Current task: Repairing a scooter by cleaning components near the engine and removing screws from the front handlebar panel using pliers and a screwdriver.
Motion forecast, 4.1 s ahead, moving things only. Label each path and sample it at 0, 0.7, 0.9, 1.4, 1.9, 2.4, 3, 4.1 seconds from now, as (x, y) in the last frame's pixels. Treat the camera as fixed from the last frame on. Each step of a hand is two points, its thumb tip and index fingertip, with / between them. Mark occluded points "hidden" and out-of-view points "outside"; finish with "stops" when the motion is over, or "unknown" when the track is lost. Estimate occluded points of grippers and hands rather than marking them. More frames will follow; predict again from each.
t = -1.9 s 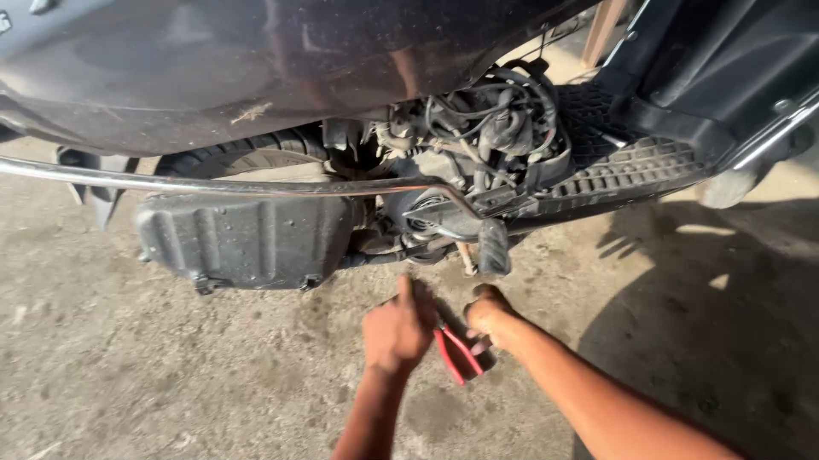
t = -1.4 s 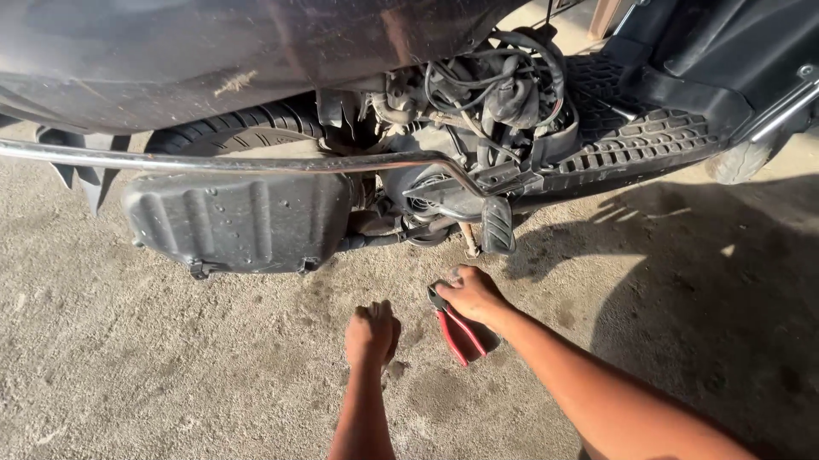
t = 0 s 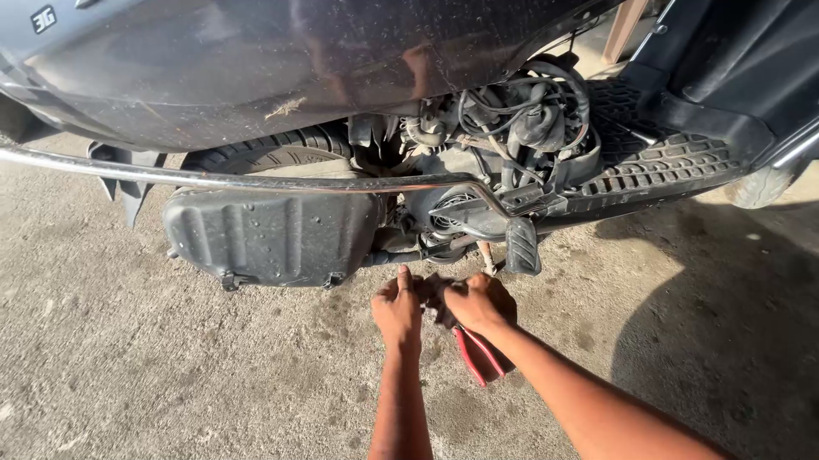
dirty cloth rag: (435, 298) (331, 296) (329, 294) (400, 336) (427, 292) (431, 220) outside hidden
left hand: (402, 266)/(414, 278) (305, 291)/(321, 285) (303, 280)/(324, 284) (397, 317)/(404, 331) (439, 293)/(431, 280) (431, 275)/(444, 286) outside unknown
right hand: (441, 290)/(457, 290) (401, 336)/(390, 312) (412, 333)/(410, 317) (436, 362)/(451, 355) (450, 354)/(461, 327) (436, 273)/(419, 253) unknown

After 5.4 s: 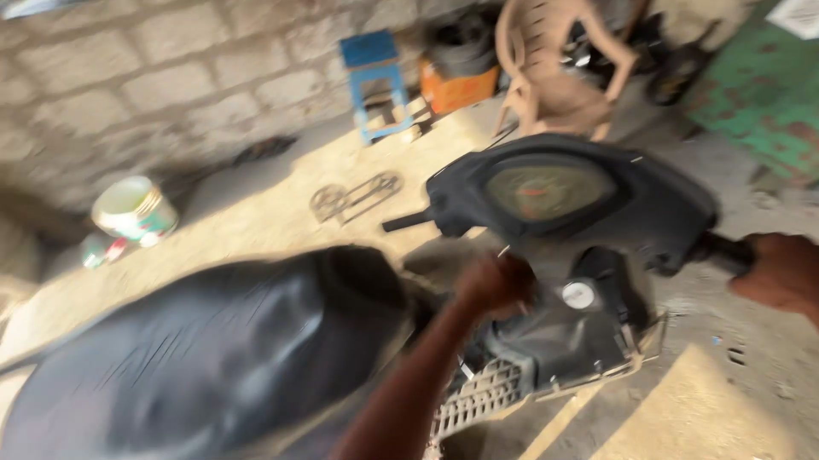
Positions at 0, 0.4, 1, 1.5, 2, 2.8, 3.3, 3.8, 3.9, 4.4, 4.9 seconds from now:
dirty cloth rag: (520, 279) (229, 267) hidden hidden (125, 259) (379, 253) (555, 343) hidden hidden hidden hidden
scooter keys on ring: hidden hidden hidden hidden (98, 249) (362, 213) (561, 311) (580, 300) (579, 299) (578, 295) (571, 296)
left hand: (530, 299)/(521, 284) (245, 256)/(245, 260) (105, 304)/(107, 308) (160, 312)/(157, 312) (106, 244)/(124, 248) (379, 220)/(394, 234) (558, 315)/(558, 319) (582, 299)/(584, 305) (583, 300)/(585, 306) (591, 296)/(587, 308) (563, 297)/(555, 287)
right hand: (764, 277)/(768, 261) (520, 253)/(527, 205) (153, 308)/(177, 266) (151, 305)/(181, 276) (142, 302)/(174, 272) (599, 236)/(648, 173) (675, 292)/(715, 261) (668, 290)/(717, 257) stops

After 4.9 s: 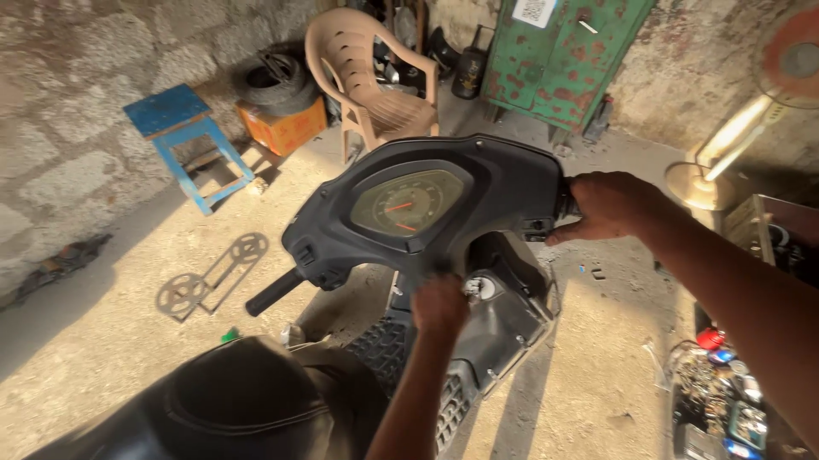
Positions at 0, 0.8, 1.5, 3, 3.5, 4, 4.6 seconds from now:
left hand: (467, 295)/(455, 289) (337, 289)/(299, 267) (313, 283)/(293, 267) (336, 295)/(313, 274) (326, 298)/(295, 271) (328, 299)/(296, 272) (334, 296)/(303, 272)
right hand: (549, 248)/(574, 207) (550, 241)/(579, 207) (552, 242)/(592, 207) (554, 245)/(601, 209) (552, 244)/(604, 214) (554, 244)/(609, 216) (555, 248)/(597, 204)

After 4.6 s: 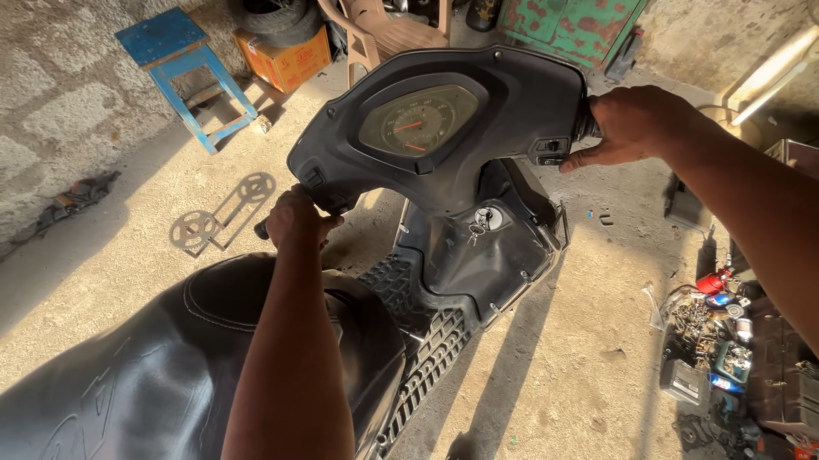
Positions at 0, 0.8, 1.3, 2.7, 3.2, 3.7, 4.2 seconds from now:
left hand: (341, 225)/(310, 202) (336, 219)/(305, 200) (343, 208)/(324, 201) (334, 202)/(322, 195) stops

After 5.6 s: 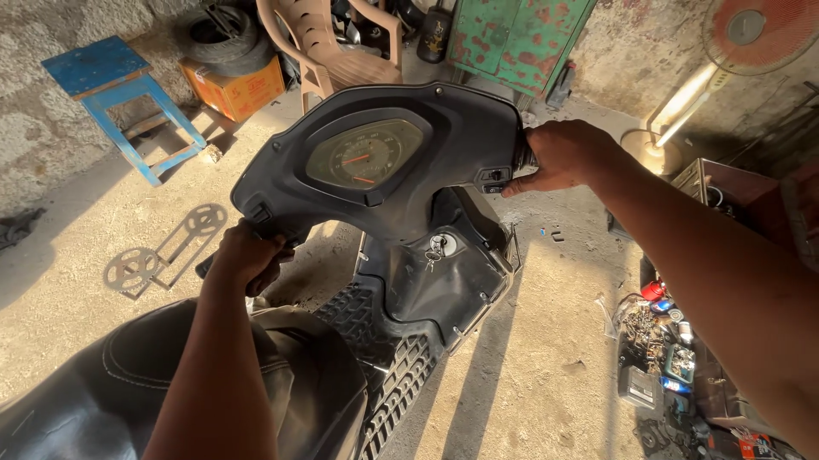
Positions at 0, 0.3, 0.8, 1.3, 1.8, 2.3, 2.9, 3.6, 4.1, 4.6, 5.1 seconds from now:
left hand: (282, 239)/(269, 231) (283, 240)/(267, 231) (286, 246)/(266, 243) (287, 244)/(268, 239) (287, 244)/(267, 241) (287, 244)/(269, 239) (295, 255)/(261, 238) (291, 252)/(243, 238) (294, 249)/(250, 241) (298, 242)/(273, 252) (304, 257)/(259, 233)

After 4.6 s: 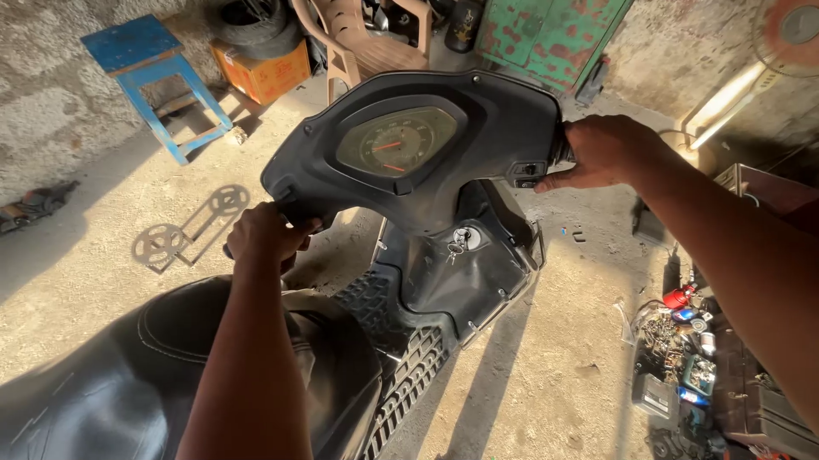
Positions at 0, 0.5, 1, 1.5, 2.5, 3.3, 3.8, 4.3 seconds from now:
dirty cloth rag: (288, 261) (291, 264) (280, 267) (283, 268) hidden (416, 372) (416, 372) hidden
left hand: (320, 226)/(295, 236) (325, 242)/(282, 216) (312, 235)/(289, 227) (314, 229)/(291, 221) (429, 377)/(397, 364) (557, 324)/(541, 318) (586, 239)/(568, 239) (512, 185)/(508, 190)
right hand: (538, 200)/(568, 160) (535, 197)/(577, 160) (535, 199)/(569, 159) (536, 198)/(578, 160) (541, 190)/(594, 160) (552, 186)/(534, 168) (564, 157)/(537, 174) (513, 159)/(514, 162)

